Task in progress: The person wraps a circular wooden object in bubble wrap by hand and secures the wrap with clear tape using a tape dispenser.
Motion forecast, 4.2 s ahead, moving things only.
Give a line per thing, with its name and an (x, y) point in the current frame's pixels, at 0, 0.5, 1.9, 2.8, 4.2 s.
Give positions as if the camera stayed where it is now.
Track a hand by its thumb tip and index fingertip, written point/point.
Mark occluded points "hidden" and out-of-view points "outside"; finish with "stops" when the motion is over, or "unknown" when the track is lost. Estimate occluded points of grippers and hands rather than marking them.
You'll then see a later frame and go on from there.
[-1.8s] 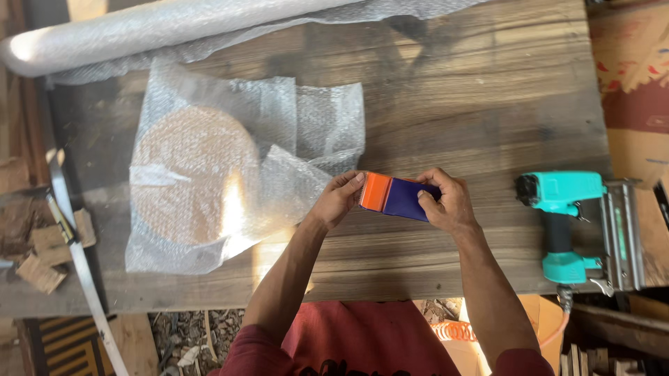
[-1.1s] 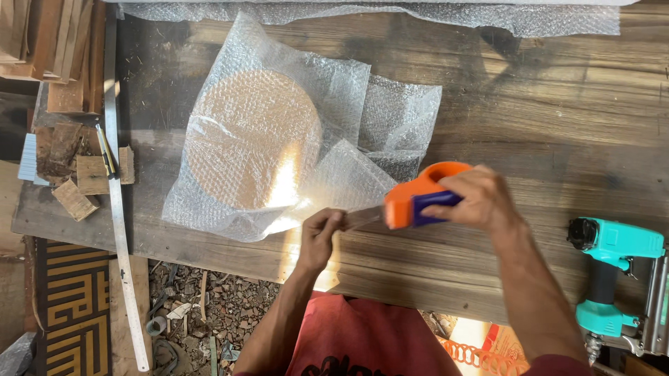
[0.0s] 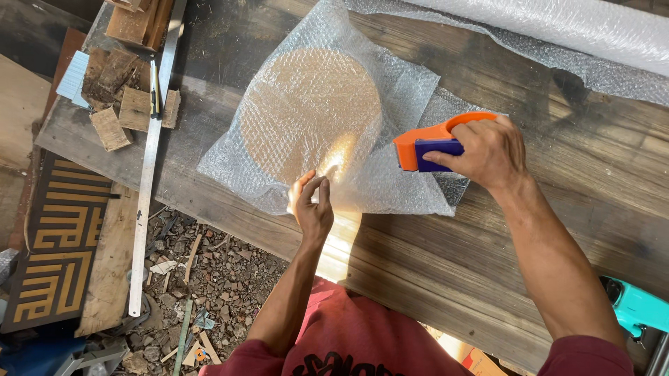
orange and blue tape dispenser: (441, 144) (431, 136) (451, 119) (428, 119) (450, 108)
left hand: (326, 181)/(326, 181) (340, 170)/(338, 172) (346, 160)/(345, 166) (344, 145)/(341, 134) (406, 140)/(395, 123)
right hand: (427, 154)/(457, 138) (421, 140)/(447, 126) (448, 123)/(476, 105) (421, 120)/(445, 106) (447, 116)/(472, 98)

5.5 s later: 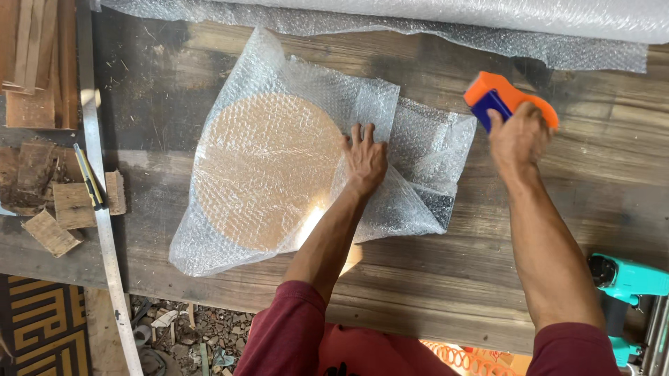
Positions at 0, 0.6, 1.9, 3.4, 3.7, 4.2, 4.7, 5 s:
orange and blue tape dispenser: (508, 106) (520, 148) stops
round wooden object in bubble wrap: (271, 171) (271, 171) (277, 170) (317, 116) (320, 120) (317, 116) stops
left hand: (382, 156)/(381, 160) (379, 147)/(372, 118) (260, 154)/(208, 154) (425, 213)/(426, 194) (421, 223)/(423, 195) (406, 225)/(418, 217) (414, 249)/(413, 216) (423, 247)/(421, 213)
right hand: (490, 110)/(521, 111) (438, 147)/(444, 132) (443, 151)/(454, 143) (404, 223)/(407, 224) (426, 230)/(441, 210) (434, 225)/(437, 207) (490, 186)/(510, 168) (496, 177)/(522, 154)

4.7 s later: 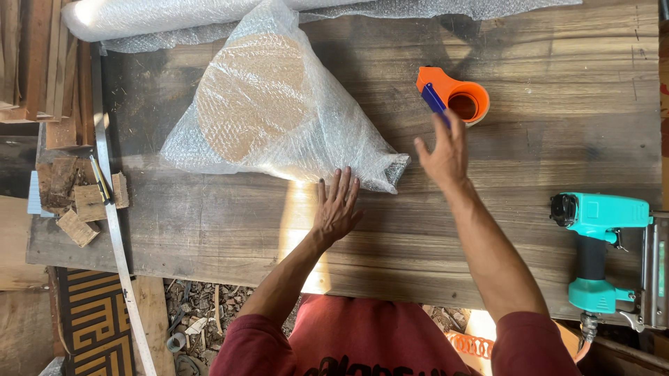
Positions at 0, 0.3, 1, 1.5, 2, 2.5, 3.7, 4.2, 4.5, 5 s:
orange and blue tape dispenser: (453, 97) (453, 98) (438, 126) (414, 162) (390, 173) (367, 217) (358, 216) (357, 217) (352, 211) (351, 212)
left hand: (365, 211)/(357, 179) (369, 207)/(358, 172) (369, 146)/(358, 129) (388, 135)/(390, 137) (316, 64)/(318, 65) (310, 51)/(301, 61) (299, 84)/(298, 87) (297, 86)/(293, 85) (325, 108)/(327, 85) (351, 178)/(368, 159)
right hand: (417, 136)/(432, 115) (440, 134)/(459, 107) (442, 155)/(445, 150) (424, 192)/(437, 190) (402, 207)/(411, 205) (375, 237)/(378, 239) (363, 233)/(370, 240) (362, 233)/(368, 241) (355, 227)/(361, 234) (349, 225)/(361, 230)

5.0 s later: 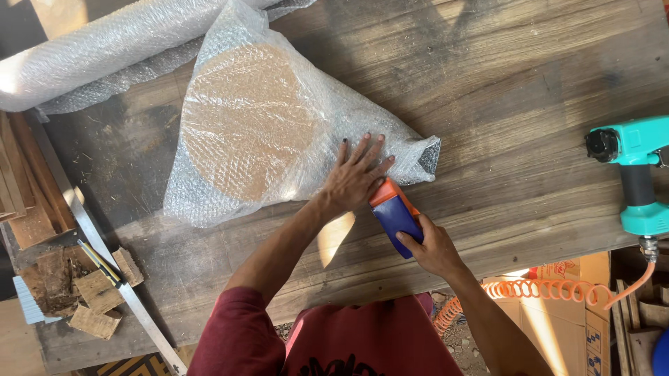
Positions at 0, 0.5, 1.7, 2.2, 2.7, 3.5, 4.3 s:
orange and blue tape dispenser: (397, 217) (410, 235) (408, 234) (402, 227) (400, 228) (507, 189) (515, 133)
left hand: (383, 181)/(398, 157) (381, 183)/(393, 157) (403, 196)/(388, 200) (390, 191)/(385, 201) (390, 187)/(380, 200) (383, 187)/(385, 194) (393, 182)/(389, 187)
right hand: (399, 231)/(410, 232) (413, 251)/(426, 256) (409, 246)/(421, 250) (401, 228)/(418, 241) (391, 235)/(408, 236) (497, 195)/(521, 214) (492, 157)/(512, 143)

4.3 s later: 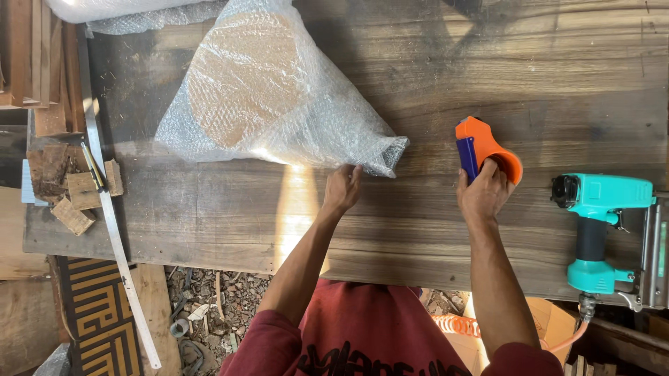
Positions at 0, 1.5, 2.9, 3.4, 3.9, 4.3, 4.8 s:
round wooden object in bubble wrap: (248, 80) (247, 82) (267, 77) (270, 81) (291, 87) stops
left hand: (361, 167)/(360, 173) (211, 109)/(185, 99) (272, 178)/(270, 183) (222, 103)/(220, 103) (259, 130)/(249, 125) (269, 191)/(246, 152) (271, 186)/(271, 178)
right hand: (463, 173)/(484, 164) (229, 195)/(220, 168) (313, 152)/(306, 111) (261, 162)/(275, 124) (306, 162)/(312, 127) (294, 201)/(299, 180) (284, 195)/(281, 178)

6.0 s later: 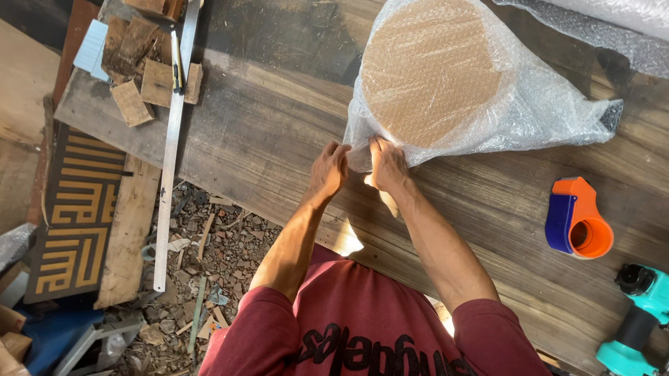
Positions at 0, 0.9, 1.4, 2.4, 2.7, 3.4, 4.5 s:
orange and blue tape dispenser: (577, 218) (577, 218) (577, 218) (585, 214) (554, 225) (444, 150) (404, 125)
left hand: (347, 157)/(349, 151) (379, 140)/(396, 128) (395, 131)/(394, 132) (485, 169)/(493, 159) (524, 206)/(535, 180) (411, 158)/(408, 141) (375, 154)/(371, 153)
right hand: (369, 175)/(371, 139) (389, 149)/(389, 152) (387, 147)/(397, 134) (554, 202)/(600, 208) (538, 246)/(545, 249) (462, 161)/(467, 128) (430, 83)/(413, 95)

